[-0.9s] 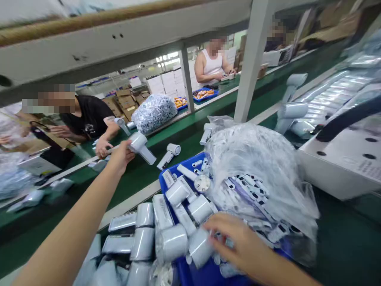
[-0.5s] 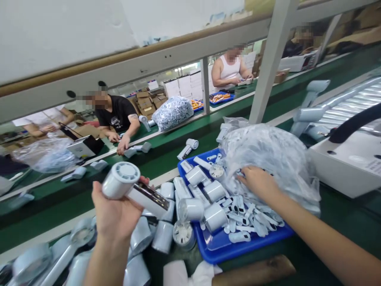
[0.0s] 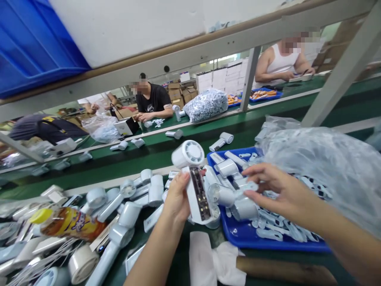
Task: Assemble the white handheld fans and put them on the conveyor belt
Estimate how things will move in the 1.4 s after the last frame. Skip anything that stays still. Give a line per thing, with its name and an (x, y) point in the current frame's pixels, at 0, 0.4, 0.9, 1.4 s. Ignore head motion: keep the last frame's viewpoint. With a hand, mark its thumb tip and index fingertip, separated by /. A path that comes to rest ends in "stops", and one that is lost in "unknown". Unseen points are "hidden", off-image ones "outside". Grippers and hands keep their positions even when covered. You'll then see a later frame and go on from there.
white handheld fan: (194, 179) (195, 175) (194, 171) (208, 177)
small fan handle cover plate: (245, 185) (208, 175) (205, 182) (212, 195)
left hand: (192, 171)/(195, 169) (193, 174)/(187, 166) (215, 193)/(195, 162) (219, 204)/(209, 175)
right hand: (248, 189)/(242, 175) (206, 180)/(206, 171) (203, 179)/(206, 177) (214, 189)/(198, 173)

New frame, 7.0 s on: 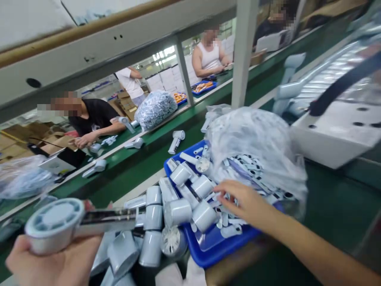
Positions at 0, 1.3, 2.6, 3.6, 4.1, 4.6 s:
white handheld fan: (77, 224) outside (105, 259) (122, 251) (84, 243) (85, 234)
white handheld fan: (135, 144) (135, 144) (135, 144) (135, 144) (145, 144) (152, 142)
small fan handle cover plate: hidden (126, 272) (122, 284) outside (92, 239) (90, 244)
left hand: (47, 219)/(68, 203) outside/(105, 257) outside/(124, 245) outside/(140, 264) (93, 246)/(102, 227) (86, 238)/(106, 227)
right hand: (223, 198)/(214, 195) outside/(123, 250) outside/(120, 252) outside/(111, 263) (147, 145)/(147, 141) (153, 142)/(154, 140)

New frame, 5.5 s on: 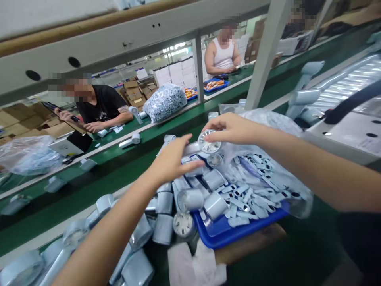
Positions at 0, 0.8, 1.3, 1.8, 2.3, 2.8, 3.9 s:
white handheld fan: (203, 144) (142, 224) (126, 229) (132, 222) (141, 209) (161, 199) (178, 208)
small fan handle cover plate: hidden (223, 193) (165, 209) (158, 213) (161, 216) (170, 219) (181, 247)
left hand: (191, 153)/(188, 136) (155, 213)/(159, 205) (145, 221)/(143, 203) (151, 223)/(148, 207) (168, 226)/(145, 199) (177, 233)/(156, 203) (189, 260)/(175, 215)
right hand: (203, 140)/(203, 139) (217, 187)/(212, 189) (160, 215)/(157, 204) (159, 213)/(159, 202) (156, 218)/(163, 212) (163, 232)/(169, 212) (183, 264)/(152, 217)

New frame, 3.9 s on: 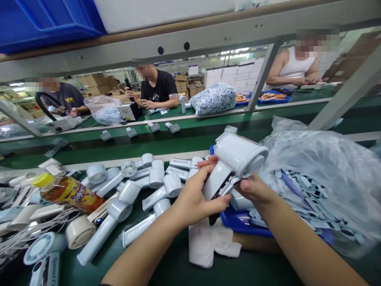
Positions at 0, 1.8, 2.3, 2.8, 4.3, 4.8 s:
white handheld fan: (232, 163) hidden hidden (240, 138) stops
white handheld fan: hidden (178, 130) (178, 130) (191, 126) (193, 162) (189, 157)
small fan handle cover plate: hidden hidden hidden hidden (231, 166) (204, 169)
left hand: (230, 199)/(224, 168) (166, 210)/(164, 220) unknown

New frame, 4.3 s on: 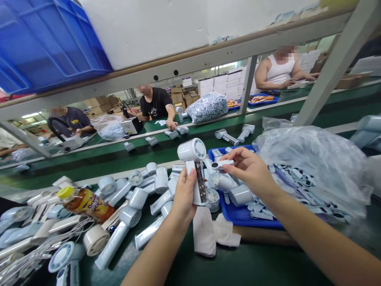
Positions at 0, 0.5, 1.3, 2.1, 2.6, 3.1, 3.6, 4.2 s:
white handheld fan: (195, 167) (190, 163) (211, 166) (225, 165) (186, 154) (179, 160) (183, 163) (193, 166)
small fan handle cover plate: (222, 164) (200, 168) (210, 186) (214, 188) (186, 164) (183, 169) (186, 171) (195, 174)
mallet with cloth-wrapped head: (226, 233) (226, 233) (226, 233) (226, 233) (231, 241) (262, 208) (236, 201) (244, 199)
left hand: (194, 167)/(197, 165) (192, 169)/(193, 162) (215, 196)/(201, 165) (220, 199)/(207, 168) (185, 167)/(182, 162) (165, 168)/(174, 162) (171, 168)/(179, 164) (186, 168)/(191, 166)
right hand: (222, 166)/(227, 161) (198, 172)/(200, 169) (204, 192)/(198, 168) (213, 189)/(205, 165) (245, 247)/(225, 229) (233, 219)/(251, 245) (218, 212)/(237, 234) (234, 214)/(246, 224)

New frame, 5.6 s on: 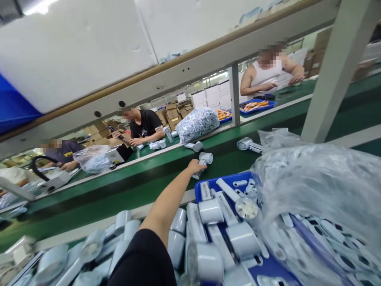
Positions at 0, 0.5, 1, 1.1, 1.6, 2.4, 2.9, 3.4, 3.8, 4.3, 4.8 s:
white handheld fan: (203, 163) (214, 162) (214, 162) (214, 162) (214, 162) (214, 162) (214, 162) (214, 162) (214, 162) (214, 162) hidden
white handheld fan: (194, 146) (193, 142) (151, 155) (125, 174) (165, 211) (183, 204) (180, 195) (188, 196) (209, 196) (236, 204) (279, 214)
left hand: (205, 163)/(202, 162) (205, 145)/(202, 141) (146, 149)/(155, 147) (112, 177)/(132, 170) outside/(125, 254) outside outside/(123, 277) outside outside outside unknown

